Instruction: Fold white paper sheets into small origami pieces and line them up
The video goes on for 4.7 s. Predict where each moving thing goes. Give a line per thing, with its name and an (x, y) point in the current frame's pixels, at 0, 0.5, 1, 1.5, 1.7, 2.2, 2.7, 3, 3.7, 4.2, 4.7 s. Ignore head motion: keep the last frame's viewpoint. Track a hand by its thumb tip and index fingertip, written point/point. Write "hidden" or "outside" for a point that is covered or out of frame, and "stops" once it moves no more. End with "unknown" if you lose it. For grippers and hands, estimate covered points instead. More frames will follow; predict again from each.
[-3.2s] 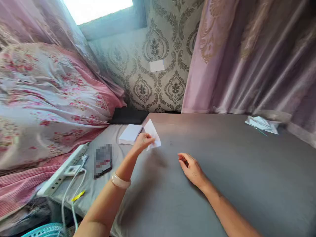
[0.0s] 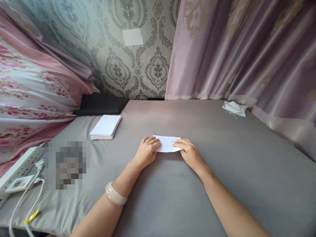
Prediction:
left hand: (155, 149)/(163, 145) (158, 147)/(162, 149) (156, 141)/(153, 146) (156, 144)/(158, 142) (161, 147)/(165, 140) (158, 149)/(165, 149) (160, 143)/(159, 147) (158, 140)/(156, 146) (158, 141)/(156, 147) (158, 141)/(156, 147) (158, 141)/(157, 142)
right hand: (183, 149)/(171, 146) (181, 148)/(174, 146) (179, 139)/(178, 144) (184, 145)/(178, 144) (183, 147)/(177, 147) (177, 151)/(170, 141) (174, 142)/(172, 146) (174, 140)/(175, 147) stops

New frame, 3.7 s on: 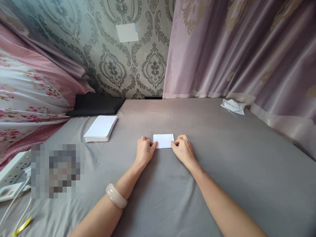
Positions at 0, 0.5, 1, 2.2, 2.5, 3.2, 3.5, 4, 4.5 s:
white paper sheet: (163, 141) (163, 141) (164, 141) (164, 143) (165, 148) (164, 144) stops
left hand: (155, 142)/(153, 148) (156, 142)/(153, 148) (156, 142)/(155, 143) (160, 149)/(163, 147) (160, 151)/(163, 152) (159, 147)/(158, 149) (158, 144)/(157, 149) stops
right hand: (173, 142)/(174, 147) (173, 142)/(174, 147) (173, 142)/(174, 147) (175, 155)/(167, 143) (175, 153)/(165, 149) (169, 144)/(169, 150) (169, 142)/(171, 148) (169, 141)/(171, 147) (168, 141)/(171, 146)

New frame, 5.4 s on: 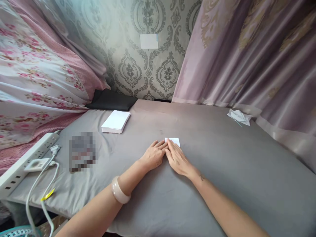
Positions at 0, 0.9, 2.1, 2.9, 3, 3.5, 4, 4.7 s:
left hand: (163, 154)/(172, 147) (167, 144)/(165, 142) (167, 149)/(170, 148) (169, 147)/(170, 149) (170, 146)/(170, 149) (170, 147)/(169, 150) (169, 147)/(168, 150) (169, 146)/(174, 146)
right hand: (166, 151)/(165, 139) (176, 148)/(178, 148) (181, 152)/(175, 149) (179, 144)/(177, 148) (178, 144)/(177, 147) (178, 144)/(179, 148) stops

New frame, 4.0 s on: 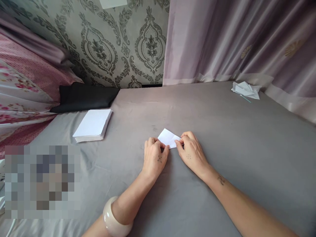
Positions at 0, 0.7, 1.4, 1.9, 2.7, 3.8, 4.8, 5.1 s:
left hand: (166, 146)/(165, 150) (166, 146)/(172, 144) (165, 148)/(169, 145) (158, 141)/(157, 135) (158, 148)/(163, 149) (164, 147)/(162, 152) (166, 150)/(170, 150) (168, 156)/(169, 153)
right hand: (177, 141)/(179, 145) (177, 140)/(182, 144) (167, 160)/(169, 144) (169, 155)/(168, 143) (173, 157)/(168, 149) (175, 147)/(175, 152) (180, 144)/(176, 146) (173, 158)/(168, 144)

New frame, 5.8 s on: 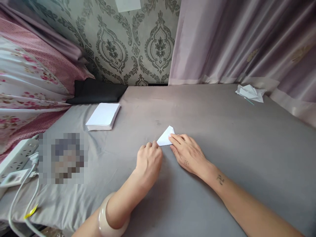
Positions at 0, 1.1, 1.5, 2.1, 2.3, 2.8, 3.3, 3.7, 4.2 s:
white paper sheet: (166, 137) (168, 137) (171, 138) (173, 139) stops
left hand: (153, 156)/(158, 158) (183, 155)/(174, 142) (177, 149)/(172, 146) (182, 156)/(179, 146) (181, 155)/(179, 146) (171, 138)/(170, 132) (172, 139)/(171, 134) (171, 139)/(171, 135) (171, 139)/(170, 137)
right hand: (173, 147)/(167, 140) (172, 131)/(166, 125) (173, 132)/(174, 129) (185, 138)/(179, 139) (183, 146)/(176, 144) (179, 139)/(178, 132) (179, 139)/(176, 131) (179, 139)/(176, 134) (180, 140)/(175, 135)

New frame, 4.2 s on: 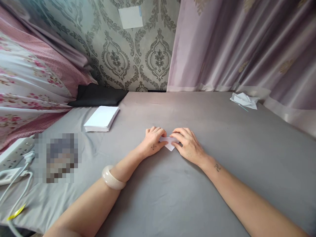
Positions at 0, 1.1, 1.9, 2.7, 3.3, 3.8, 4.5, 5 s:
left hand: (166, 141)/(165, 139) (166, 142)/(168, 136) (166, 142)/(167, 138) (166, 139)/(166, 140) (164, 141)/(166, 143) (171, 153)/(167, 147) (170, 154)/(165, 151) (166, 140)/(163, 133)
right hand: (175, 142)/(169, 138) (174, 142)/(169, 136) (174, 141)/(170, 139) (174, 139)/(173, 141) (179, 141)/(173, 143) (181, 145)/(174, 144) (180, 145)/(175, 144) (177, 140)/(174, 132)

